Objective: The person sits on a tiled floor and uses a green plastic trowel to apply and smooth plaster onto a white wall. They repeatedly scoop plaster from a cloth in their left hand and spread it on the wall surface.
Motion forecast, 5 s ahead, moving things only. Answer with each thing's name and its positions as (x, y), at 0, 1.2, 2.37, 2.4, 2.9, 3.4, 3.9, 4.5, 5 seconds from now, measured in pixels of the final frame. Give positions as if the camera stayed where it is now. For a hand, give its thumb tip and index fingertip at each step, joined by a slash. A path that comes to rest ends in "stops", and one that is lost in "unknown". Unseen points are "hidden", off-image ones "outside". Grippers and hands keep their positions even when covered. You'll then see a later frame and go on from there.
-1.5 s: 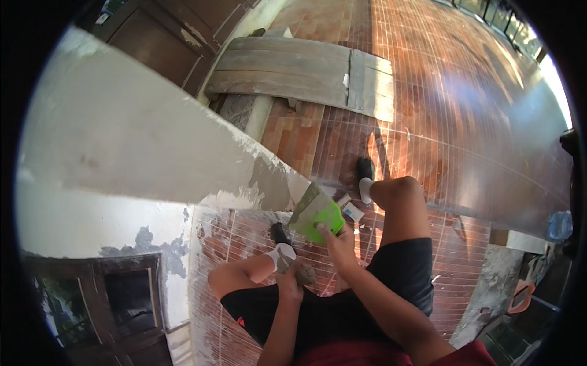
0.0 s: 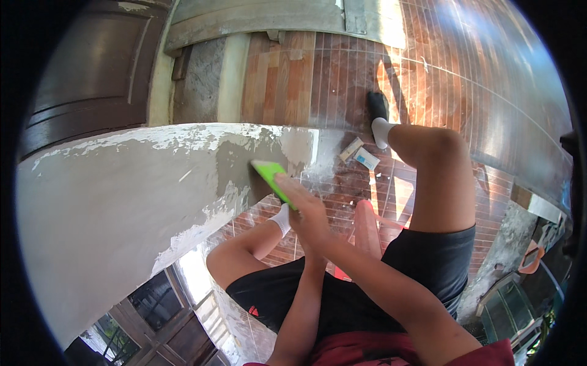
green plastic trowel: (272, 178) (273, 174) (271, 147) (268, 141) (273, 155) (276, 168) (273, 170) (278, 152) (281, 157)
right hand: (289, 202)/(276, 176) (292, 201)/(275, 175) (287, 181)/(271, 152) (285, 175)/(270, 145) (289, 189)/(276, 159) (293, 196)/(279, 169) (294, 200)/(277, 175) (294, 186)/(280, 157) (295, 187)/(286, 159)

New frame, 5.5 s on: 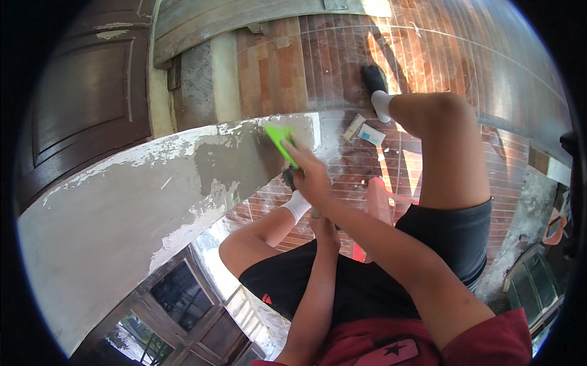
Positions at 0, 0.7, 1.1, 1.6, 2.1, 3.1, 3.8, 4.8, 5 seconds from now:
green plastic trowel: (280, 140) (232, 140) (212, 134) (195, 140) (176, 144) (325, 169) (311, 195) hidden hidden
gray cloth-like plaster bag: (317, 213) hidden hidden (319, 208) (328, 209) (313, 224) (303, 256) hidden hidden
left hand: (329, 203)/(324, 199) (331, 204)/(328, 204) (324, 201)/(326, 197) (325, 199)/(319, 193) (318, 197)/(314, 192) (309, 209)/(308, 211) (300, 248)/(296, 237) (319, 193)/(306, 180) (309, 198)/(307, 183)
right hand: (297, 168)/(281, 140) (265, 174)/(239, 150) (246, 171)/(217, 139) (234, 171)/(202, 144) (206, 163)/(170, 141) (341, 165)/(336, 156) (327, 186)/(307, 165) (347, 149)/(339, 147) (335, 145)/(327, 143)

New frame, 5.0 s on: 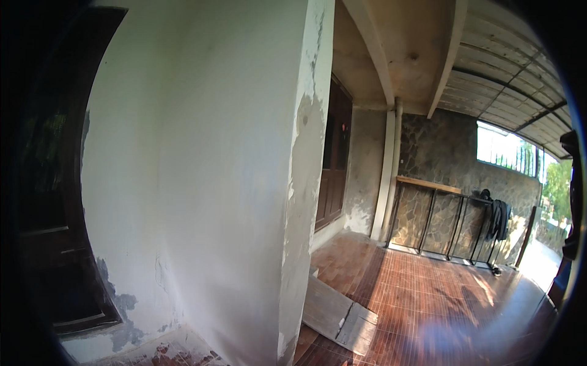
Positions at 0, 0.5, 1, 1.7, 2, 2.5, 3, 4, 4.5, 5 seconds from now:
left hand: outside outside outside outside outside outside/(276, 363) outside/(272, 365) outside outside outside

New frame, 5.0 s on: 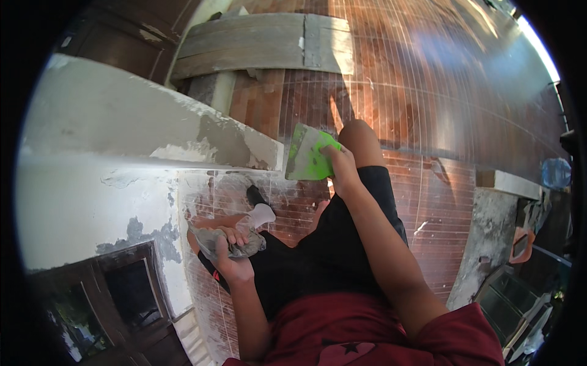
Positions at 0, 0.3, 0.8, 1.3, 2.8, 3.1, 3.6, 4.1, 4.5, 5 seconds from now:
green plastic trowel: (311, 154) (317, 123) (311, 135) (313, 150) hidden hidden hidden (38, 272) (37, 266) (33, 259)
gray cloth-like plaster bag: (230, 242) (233, 232) (235, 242) (248, 248) hidden hidden hidden hidden hidden hidden
left hand: (217, 238)/(218, 230) (211, 231)/(222, 221) (235, 239)/(233, 234) (262, 243)/(251, 234) unknown
right hand: (323, 148)/(319, 145) (333, 122)/(326, 120) (324, 132)/(320, 130) (325, 144)/(316, 137) unknown

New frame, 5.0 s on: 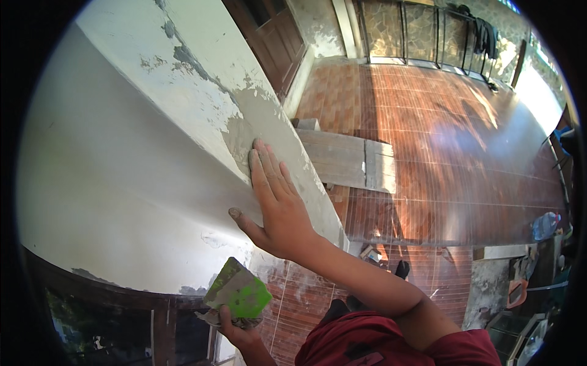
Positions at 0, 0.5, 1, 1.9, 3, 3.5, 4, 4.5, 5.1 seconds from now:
green plastic trowel: (238, 290) (244, 295) (270, 293) (381, 240) (329, 299) (327, 301) (328, 309) (327, 319) (332, 304)
gray cloth-like plaster bag: (232, 320) (233, 324) (248, 320) (306, 279) (290, 332) (284, 325) (277, 320) (272, 317) (261, 314)
left hand: (222, 308)/(212, 296) (230, 313)/(218, 300) (254, 310)/(240, 299) (310, 270)/(317, 265) (302, 337)/(295, 336) (293, 328)/(283, 328) (289, 321)/(274, 323) (285, 316)/(274, 317) (245, 305)/(269, 315)
right hand: (234, 212)/(256, 150) (233, 203)/(259, 142) (309, 253)/(306, 230) (392, 240)/(391, 225) (340, 288)/(335, 273) (337, 291)/(333, 273) (338, 299)/(334, 281) (338, 311)/(330, 291) (348, 295)/(338, 275)

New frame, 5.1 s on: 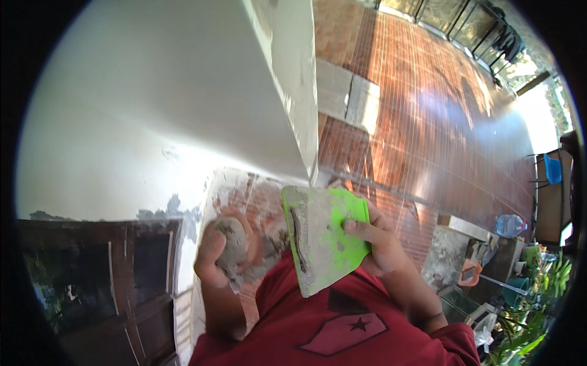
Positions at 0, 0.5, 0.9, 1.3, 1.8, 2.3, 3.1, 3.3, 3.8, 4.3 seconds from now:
green plastic trowel: (324, 236) (373, 49) outside outside outside outside (347, 62) (344, 63) (421, 110) (392, 20)
gray cloth-like plaster bag: (230, 245) (239, 249) (237, 245) (238, 247) (237, 245) (238, 244) (249, 236) (249, 241) (254, 242) (249, 238)
left hand: (210, 232)/(240, 247) (207, 219)/(236, 234) (209, 216)/(238, 227) (208, 218)/(236, 229) (212, 216)/(236, 229) (214, 215)/(237, 228) (228, 203)/(251, 219) (228, 210)/(251, 223) (230, 211)/(254, 224) (225, 210)/(247, 222)
right hand: (346, 226)/(333, 198) (397, 60)/(383, 38) outside outside outside (269, 36)/outside (365, 72)/(364, 56) (372, 75)/(362, 56) (425, 94)/(403, 60) (407, 32)/(411, 14)

